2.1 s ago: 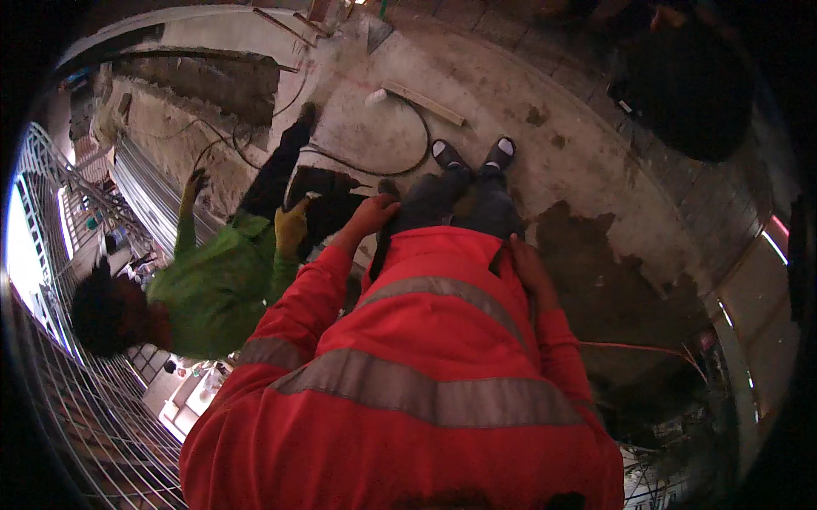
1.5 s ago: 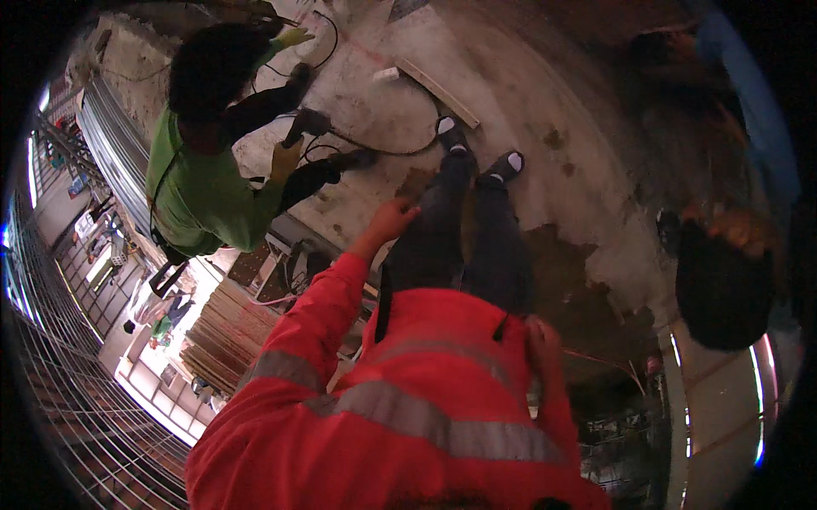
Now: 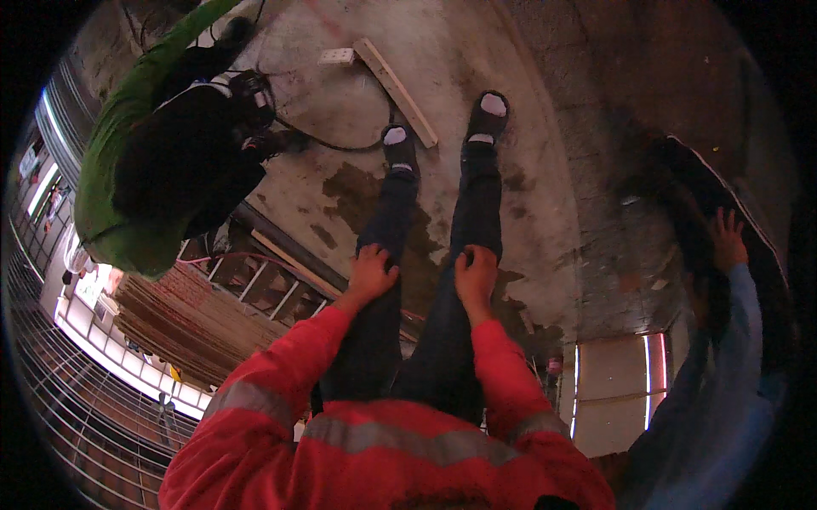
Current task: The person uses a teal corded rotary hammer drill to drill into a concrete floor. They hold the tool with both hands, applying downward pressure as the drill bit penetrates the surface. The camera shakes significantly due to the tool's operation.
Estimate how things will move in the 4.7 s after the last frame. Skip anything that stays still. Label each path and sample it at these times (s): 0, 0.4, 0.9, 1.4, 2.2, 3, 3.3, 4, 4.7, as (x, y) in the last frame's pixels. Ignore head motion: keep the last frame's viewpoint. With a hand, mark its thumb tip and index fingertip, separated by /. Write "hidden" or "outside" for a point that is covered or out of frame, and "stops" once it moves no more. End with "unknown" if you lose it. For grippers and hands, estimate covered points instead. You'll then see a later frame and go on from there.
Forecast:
left hand: (395, 271)/(386, 254) (381, 263)/(373, 249) (358, 247)/(351, 235) (360, 267)/(355, 255) (367, 277)/(361, 265) (369, 275)/(362, 266) (370, 274)/(363, 266) (371, 276)/(364, 267) (346, 253)/(341, 244)
right hand: (463, 256)/(469, 250) (453, 252)/(457, 246) (365, 360)/(361, 347) (434, 274)/(448, 264) (408, 256)/(413, 246) (407, 253)/(411, 243) (408, 251)/(410, 243) (408, 252)/(410, 243) (470, 110)/(494, 97)

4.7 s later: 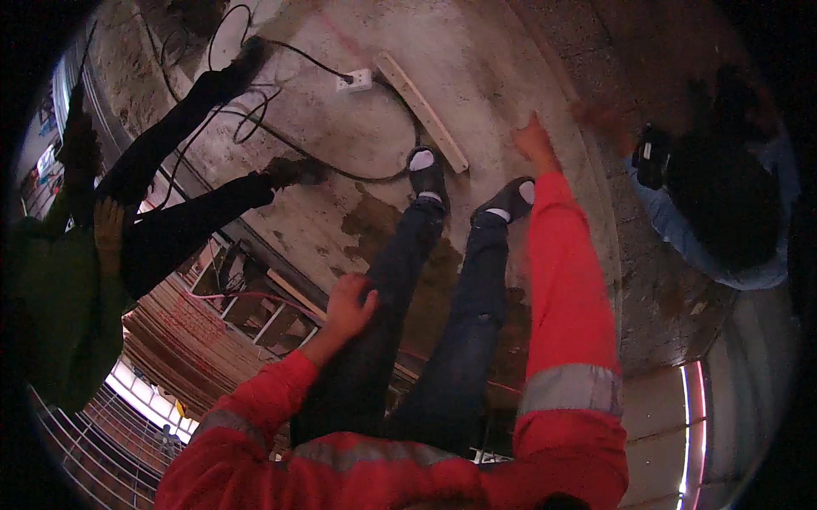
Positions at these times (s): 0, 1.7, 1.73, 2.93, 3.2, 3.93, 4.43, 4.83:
teal corded rotary hammer drill: (79, 147) (335, 142) (349, 140) (550, 142) (567, 143) (545, 132) (538, 121) (507, 123)
left hand: (374, 294)/(368, 283) (297, 216)/(275, 167) (317, 213)/(292, 164) (567, 169)/(518, 160) (595, 176)/(549, 179) (576, 156)/(536, 161) (569, 147)/(526, 140) (540, 146)/(488, 120)
right hand: (509, 130)/(532, 117) (363, 246)/(376, 202) (359, 246)/(378, 197) (508, 207)/(555, 174) (545, 221)/(577, 176) (532, 200)/(566, 159) (524, 185)/(559, 147) (498, 178)/(533, 148)

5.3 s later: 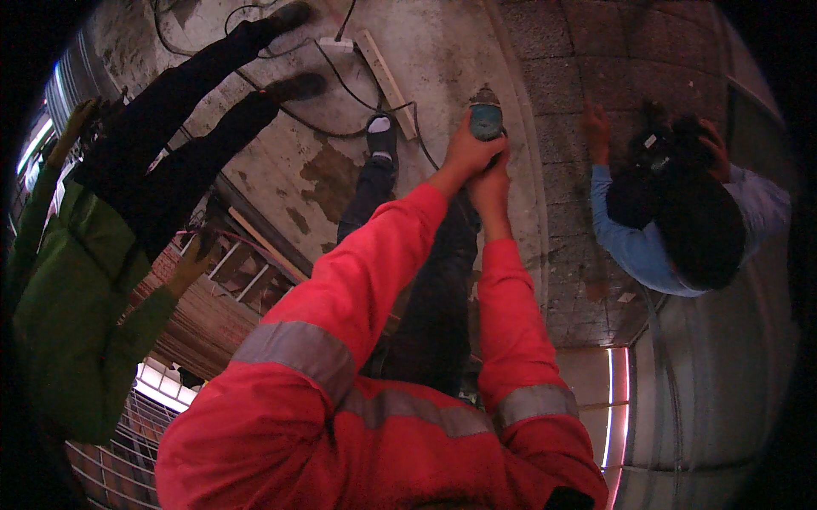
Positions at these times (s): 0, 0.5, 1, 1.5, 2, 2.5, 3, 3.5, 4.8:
teal corded rotary hammer drill: (485, 117) (494, 120) (496, 121) (503, 142) (503, 145) (509, 153) (504, 151) (504, 151) (425, 169)
left hand: (505, 142)/(469, 109) (510, 146)/(473, 111) (514, 145)/(478, 111) (490, 131)/(477, 126) (469, 114)/(473, 110) (484, 114)/(487, 109) (486, 125)/(483, 127) (484, 131)/(481, 120) (440, 134)/(407, 118)
right hand: (465, 157)/(502, 137) (466, 165)/(507, 142) (469, 162)/(510, 141) (483, 179)/(523, 164) (487, 191)/(515, 173) (487, 199)/(514, 180) (483, 198)/(508, 178) (481, 196)/(508, 176) (434, 172)/(422, 172)

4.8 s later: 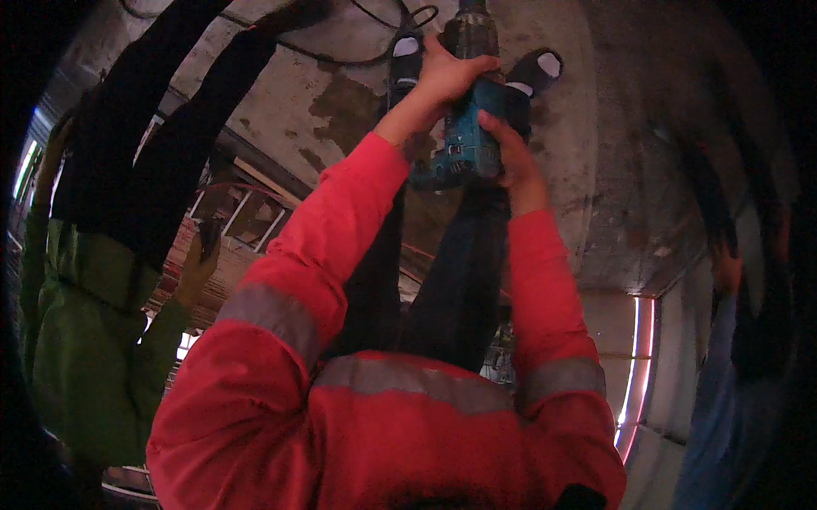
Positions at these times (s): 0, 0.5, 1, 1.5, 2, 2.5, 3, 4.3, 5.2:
teal corded rotary hammer drill: (474, 108) (491, 100) (488, 91) (482, 86) (483, 87) (480, 89) (486, 90) (472, 73) (491, 75)
left hand: (495, 66)/(444, 44) (456, 102)/(446, 79) (459, 68)/(458, 55) (464, 54)/(464, 46) (463, 55)/(461, 45) (448, 61)/(445, 27) (458, 61)/(453, 34) (475, 45)/(489, 64) (497, 46)/(509, 65)
right hand: (490, 114)/(468, 112) (536, 113)/(470, 101) (539, 125)/(466, 108) (528, 127)/(465, 114) (527, 131)/(466, 116) (521, 131)/(472, 123) (519, 136)/(477, 126) (452, 169)/(509, 107) (467, 158)/(519, 114)

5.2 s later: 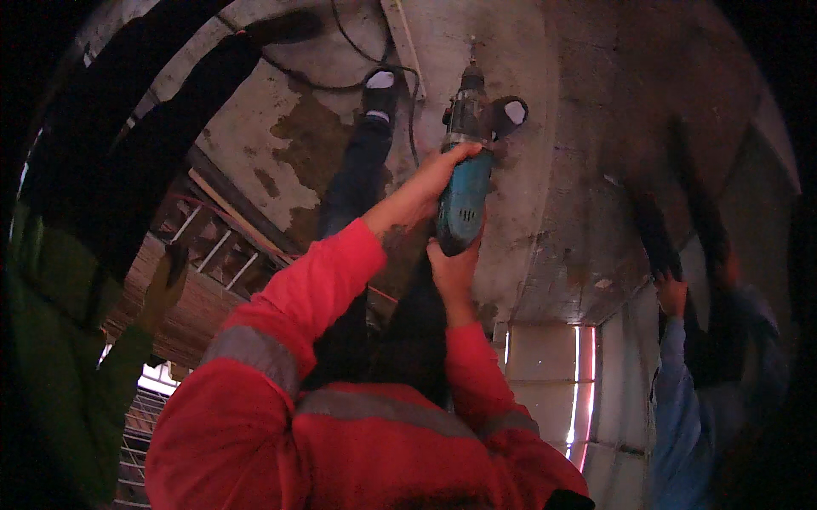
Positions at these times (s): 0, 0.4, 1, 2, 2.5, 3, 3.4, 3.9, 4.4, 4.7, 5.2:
teal corded rotary hammer drill: (466, 170) (517, 149) (532, 133) (552, 113) (543, 108) (539, 114) (536, 112) (542, 103) (544, 100) (553, 103) (552, 103)
left hand: (478, 147)/(484, 160) (530, 124)/(531, 138) (543, 106)/(545, 123) (565, 95)/(568, 108) (550, 88)/(558, 105) (549, 95)/(550, 109) (546, 91)/(548, 108) (555, 104)/(534, 98) (564, 135)/(520, 86) (571, 142)/(533, 90) (571, 141)/(533, 90)
right hand: (434, 242)/(484, 206) (483, 199)/(528, 179) (504, 179)/(544, 159) (532, 151)/(562, 132) (523, 150)/(560, 127) (516, 156)/(555, 134) (513, 153)/(555, 130) (515, 147)/(557, 126) (510, 143)/(553, 128) (519, 144)/(562, 130) (522, 143)/(561, 130)

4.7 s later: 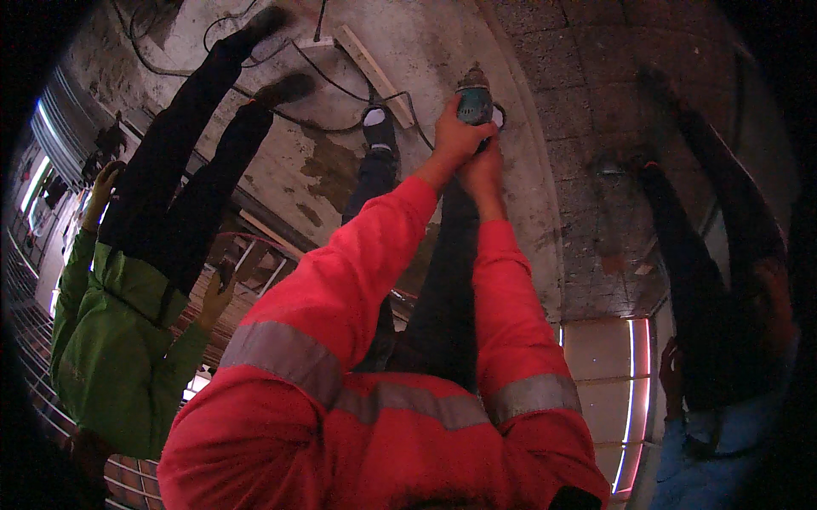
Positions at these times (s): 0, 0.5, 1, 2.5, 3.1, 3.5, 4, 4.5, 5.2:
left hand: (496, 128)/(458, 96) (496, 127)/(458, 96) (494, 127)/(460, 94) (497, 129)/(465, 98) (498, 131)/(466, 97) (498, 135)/(470, 104) (501, 140)/(485, 105) stops
right hand: (454, 145)/(495, 120) (456, 143)/(494, 121) (456, 143)/(487, 125) (459, 146)/(492, 124) (460, 147)/(490, 126) (462, 153)/(488, 133) (459, 149)/(483, 131) (456, 144)/(478, 125) (459, 142)/(485, 128)

